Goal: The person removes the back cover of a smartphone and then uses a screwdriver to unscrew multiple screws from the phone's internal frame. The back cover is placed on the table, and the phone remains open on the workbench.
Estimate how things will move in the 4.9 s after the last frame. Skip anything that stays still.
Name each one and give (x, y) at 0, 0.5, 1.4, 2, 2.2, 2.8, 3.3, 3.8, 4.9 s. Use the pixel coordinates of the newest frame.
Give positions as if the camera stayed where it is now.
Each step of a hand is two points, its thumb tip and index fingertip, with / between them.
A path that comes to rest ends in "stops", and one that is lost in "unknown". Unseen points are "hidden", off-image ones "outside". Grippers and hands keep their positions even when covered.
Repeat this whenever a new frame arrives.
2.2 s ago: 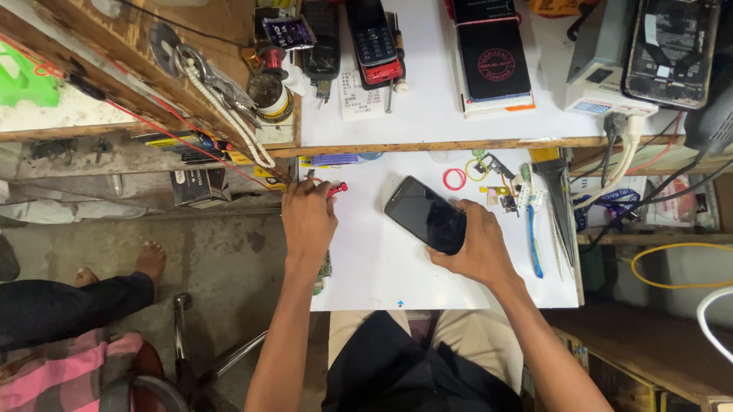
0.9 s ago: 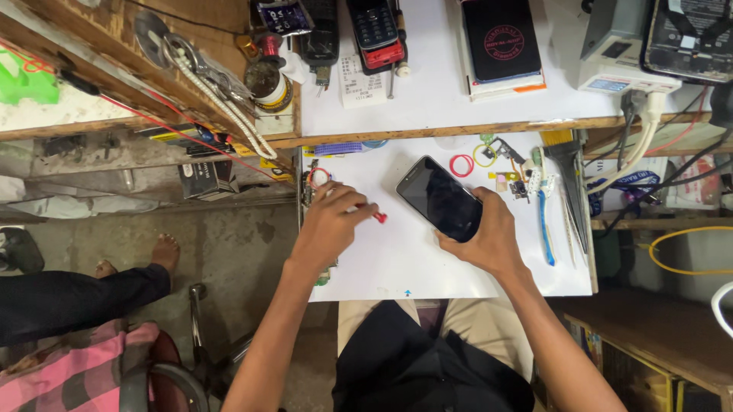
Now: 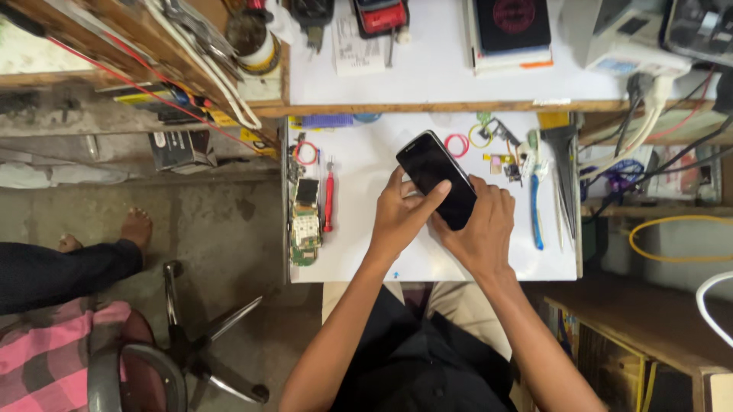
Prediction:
smartphone with black screen and silver inner frame: (436, 180) (425, 178) (414, 175) (421, 177) (422, 178) (434, 193) stops
left hand: (447, 188)/(424, 162) (439, 180)/(416, 151) (422, 172)/(409, 146) (435, 189)/(416, 149) (436, 189)/(415, 149) (450, 216)/(438, 153) (448, 216)/(437, 153) (446, 215)/(433, 149) (446, 216)/(440, 151)
right hand: (437, 212)/(473, 178) (435, 225)/(452, 194) (438, 233)/(438, 199) (445, 236)/(460, 209) (442, 232)/(461, 206) (458, 167)/(471, 147) (454, 169)/(450, 144) (453, 170)/(458, 142) (461, 151)/(463, 133)

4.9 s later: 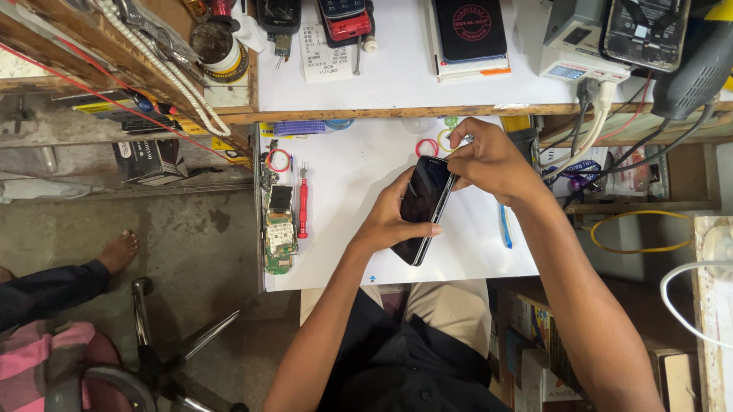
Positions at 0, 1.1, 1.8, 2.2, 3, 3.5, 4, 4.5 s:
smartphone with black screen and silver inner frame: (423, 209) (413, 191) (425, 207) (420, 211) (420, 207) (422, 197) (425, 189) (375, 181)
black phone back cover: hidden hidden hidden hidden (448, 237) (444, 221) (430, 215) (432, 204)
left hand: (438, 231)/(429, 166) (416, 184)/(413, 182) (436, 245)/(430, 174) (429, 249)/(425, 180) (429, 242)/(423, 180) (432, 229)/(423, 173) (436, 217)/(423, 170) (388, 209)/(374, 151)
right hand: (450, 165)/(451, 147) (427, 237)/(437, 212) (468, 210)/(462, 200) (465, 221)/(465, 204) (466, 224)/(477, 188) (465, 213)/(462, 169) (429, 225)/(454, 161) (432, 229)/(478, 201)

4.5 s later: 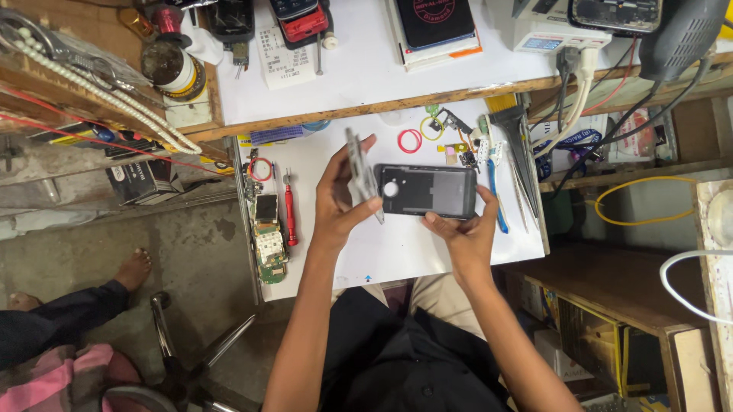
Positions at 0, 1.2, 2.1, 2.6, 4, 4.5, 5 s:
smartphone with black screen and silver inner frame: (363, 175) (369, 193) (353, 192) (354, 192) (367, 200) (365, 206) (374, 217)
black phone back cover: (425, 191) (443, 196) (430, 190) (423, 187) (427, 174) stops
left hand: (379, 202)/(358, 144) (393, 238)/(342, 193) (346, 198)/(347, 187) (346, 200)/(343, 184) (362, 198)/(356, 178) (358, 205)/(351, 186) (364, 215)/(327, 191)
right hand: (429, 217)/(473, 182) (385, 192)/(388, 181) (392, 210)/(403, 174) (412, 216)/(433, 167) (383, 227)/(397, 195) (371, 252)/(398, 193) (388, 259)/(403, 201)

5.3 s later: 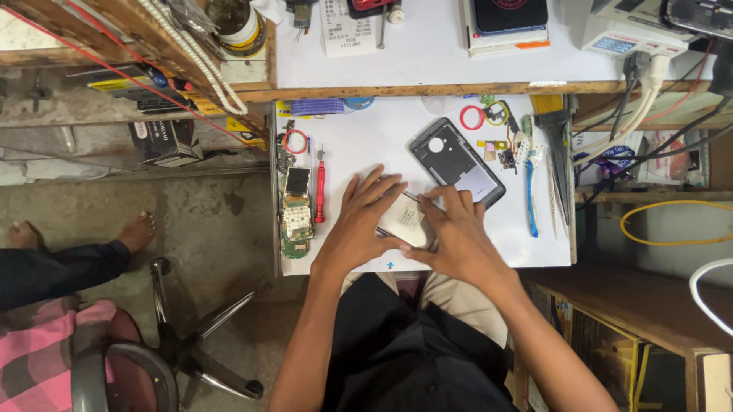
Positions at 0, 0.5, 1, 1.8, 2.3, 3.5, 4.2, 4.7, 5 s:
smartphone with black screen and silver inner frame: (399, 217) (412, 222) (421, 212) (421, 211) (414, 210) (434, 198) (411, 200) (406, 206) (406, 206)
black phone back cover: (457, 166) (447, 163) (429, 141) (418, 139) stops
red precision screwdriver: (321, 188) (321, 188) (321, 188) (321, 188) (321, 188) (334, 199) (525, 158) (504, 163) (502, 164)
left hand: (405, 251)/(406, 184) (411, 252)/(407, 195) (427, 242)/(410, 190) (428, 190)/(410, 157) (446, 247)/(436, 209) (438, 233)/(435, 223) (440, 230)/(451, 193) (450, 232)/(451, 199) (449, 232)/(450, 199)
right hand: (411, 250)/(426, 197) (441, 200)/(473, 148) (480, 150)/(483, 126) (503, 148)/(506, 146) (418, 170)/(410, 157) (361, 196)/(345, 192) (521, 152)/(568, 129) (501, 160)/(540, 139) (498, 163)/(538, 141)

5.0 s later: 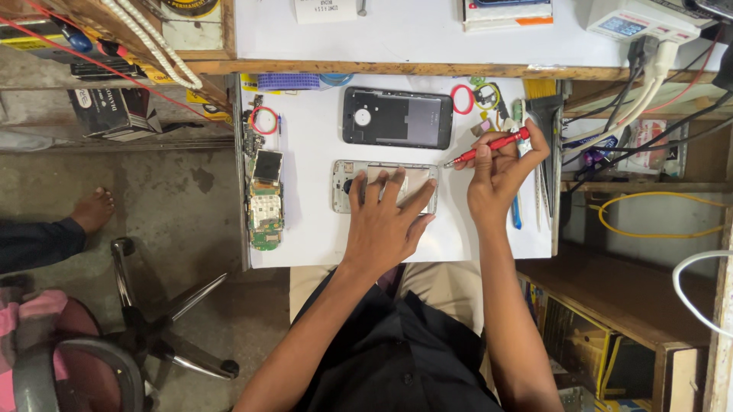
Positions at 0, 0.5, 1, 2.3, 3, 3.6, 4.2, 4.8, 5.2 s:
red precision screwdriver: (489, 148) (473, 154) (452, 161) (460, 157) (461, 158) (468, 156) (472, 157) (498, 141) (487, 144)
right hand: (481, 144)/(524, 122) (446, 163)/(452, 163) (452, 163)/(445, 126) (472, 164)/(458, 131) (464, 166)/(461, 125) (449, 165)/(472, 137) (459, 148)/(471, 131) (495, 134)/(528, 113) (484, 139)/(521, 111)

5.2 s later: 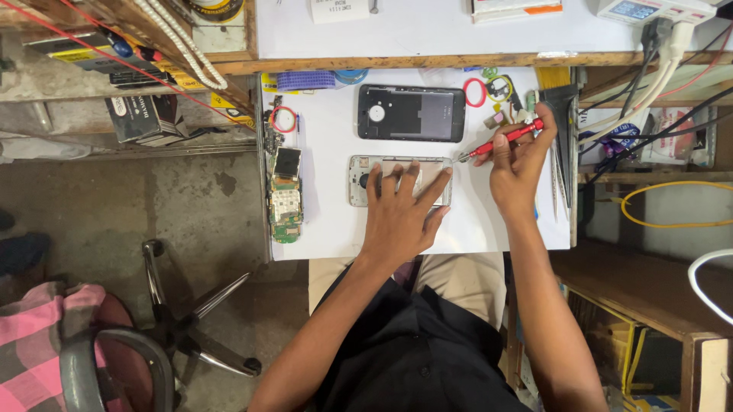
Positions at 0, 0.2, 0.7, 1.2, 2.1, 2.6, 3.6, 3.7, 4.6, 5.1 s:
red precision screwdriver: (503, 140) (501, 140) (501, 140) (499, 143) (496, 134) (503, 144) hidden hidden (459, 162) (448, 163)
left hand: (444, 207)/(447, 169) (444, 207)/(447, 169) (444, 208)/(447, 170) (445, 208)/(446, 173) (434, 154)/(444, 143) (425, 156)/(430, 146) (449, 208)/(449, 181) stops
right hand: (499, 135)/(537, 106) (497, 133)/(534, 105) (496, 133)/(535, 104) (495, 137)/(532, 108) (494, 127)/(530, 102) (496, 139)/(537, 117) (445, 159)/(469, 160) (452, 158)/(448, 134) (465, 158)/(483, 160) (466, 183)/(452, 164)

